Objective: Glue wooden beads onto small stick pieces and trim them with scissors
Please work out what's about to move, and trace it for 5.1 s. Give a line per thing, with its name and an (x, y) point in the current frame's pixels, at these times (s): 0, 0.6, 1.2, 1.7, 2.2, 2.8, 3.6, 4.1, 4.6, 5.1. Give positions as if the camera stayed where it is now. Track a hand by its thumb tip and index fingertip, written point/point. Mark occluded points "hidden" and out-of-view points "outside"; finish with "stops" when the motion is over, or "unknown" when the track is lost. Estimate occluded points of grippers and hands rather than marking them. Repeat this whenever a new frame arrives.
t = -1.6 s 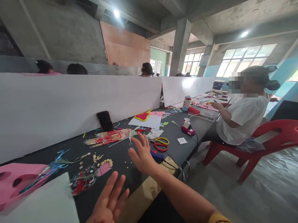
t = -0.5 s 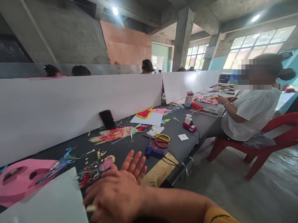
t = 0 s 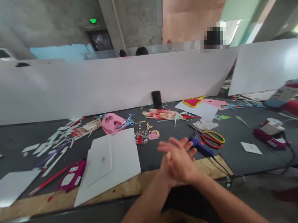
short wooden stick: (169, 156) (201, 125) (162, 151) (156, 159) stops
left hand: (173, 142)/(188, 142) (177, 145)/(189, 140) (161, 155)/(163, 158) (152, 163)/(155, 164) (151, 162)/(155, 163) (151, 162)/(154, 162) (151, 162)/(154, 163) (151, 162)/(155, 163) stops
right hand: (174, 143)/(174, 133) (196, 131)/(194, 126) (173, 143)/(167, 138) (152, 129)/(149, 130) (150, 130)/(150, 131) (156, 127)/(151, 129) (156, 127)/(150, 125) (160, 129)/(154, 129) (162, 129)/(157, 130) (164, 135)/(160, 136)

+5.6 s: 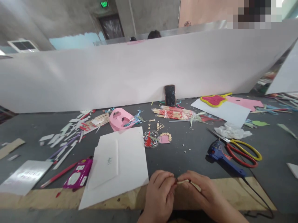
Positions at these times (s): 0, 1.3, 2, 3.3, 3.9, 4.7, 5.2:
red and yellow handled scissors: (239, 149) (239, 149) (239, 149) (239, 149) (239, 149) (249, 154) (273, 165)
short wooden stick: (183, 181) (206, 176) (205, 176) hidden hidden (179, 152) (180, 152)
left hand: (172, 184)/(177, 180) (167, 139)/(165, 134) (170, 139)/(169, 135) (191, 172)/(197, 161) (176, 151)/(178, 150) (176, 154)/(179, 153) (178, 156)/(179, 153)
right hand: (185, 182)/(178, 182) (214, 177)/(207, 174) (212, 177)/(206, 174) (221, 176)/(213, 169) (233, 165)/(231, 155) (250, 154)/(251, 152) (269, 172)/(266, 151)

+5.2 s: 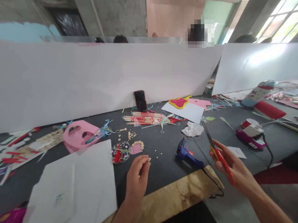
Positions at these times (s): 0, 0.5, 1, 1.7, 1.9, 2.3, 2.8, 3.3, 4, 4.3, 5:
red and yellow handled scissors: (216, 152) (210, 165) (171, 184) (174, 190) (175, 190) (175, 192) (174, 191) (174, 192) (174, 191) (175, 193) (175, 189)
short wooden stick: (149, 159) (151, 163) (145, 167) hidden hidden hidden hidden hidden hidden hidden hidden
left hand: (147, 164)/(149, 160) (148, 164)/(150, 163) (144, 169)/(148, 167) (153, 175)/(156, 178) (153, 175)/(156, 179) (153, 177)/(157, 180) (153, 178)/(157, 182) (153, 178)/(155, 177) (154, 179)/(156, 183) (154, 177)/(157, 179) (157, 177)/(159, 181)
right hand: (214, 159)/(212, 142) (204, 169)/(201, 152) (175, 188)/(168, 173) (176, 195)/(176, 187) (175, 196)/(174, 186) (175, 198)/(176, 193) (174, 200)/(174, 188) (172, 200)/(174, 192) (171, 201)/(174, 188) (171, 201)/(176, 193) (173, 201)/(175, 187)

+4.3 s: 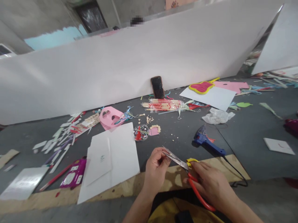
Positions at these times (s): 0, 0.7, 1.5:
left hand: (170, 155)/(172, 157) (172, 155)/(174, 158) (176, 154)/(178, 157)
right hand: (185, 177)/(191, 173) (188, 178)/(191, 168) (193, 176)/(194, 162)

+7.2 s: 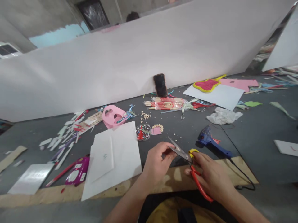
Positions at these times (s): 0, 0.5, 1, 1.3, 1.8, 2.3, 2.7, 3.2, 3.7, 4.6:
left hand: (176, 151)/(177, 150) (173, 156)/(176, 158) (173, 154)/(174, 155) (171, 154)/(173, 156) (172, 154)/(175, 157) (172, 154)/(175, 158) (173, 153)/(175, 157) (172, 154)/(174, 156) (172, 153)/(175, 156) (168, 150)/(171, 158)

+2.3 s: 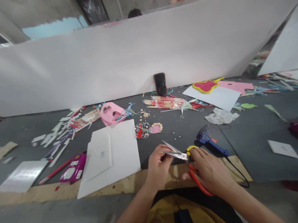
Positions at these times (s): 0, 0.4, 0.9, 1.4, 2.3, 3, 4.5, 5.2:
left hand: (172, 152)/(175, 156) (173, 151)/(175, 155) (172, 151)/(174, 154) (172, 151)/(175, 154) (168, 148)/(171, 156) (170, 149)/(171, 151) (173, 149)/(175, 153) (171, 146)/(175, 150)
right hand: (186, 166)/(189, 157) (186, 163)/(191, 162) (188, 166)/(189, 158) (184, 161)/(191, 163) (186, 164)/(191, 160) (187, 166)/(190, 159) (184, 161)/(190, 162) (183, 160)/(192, 171)

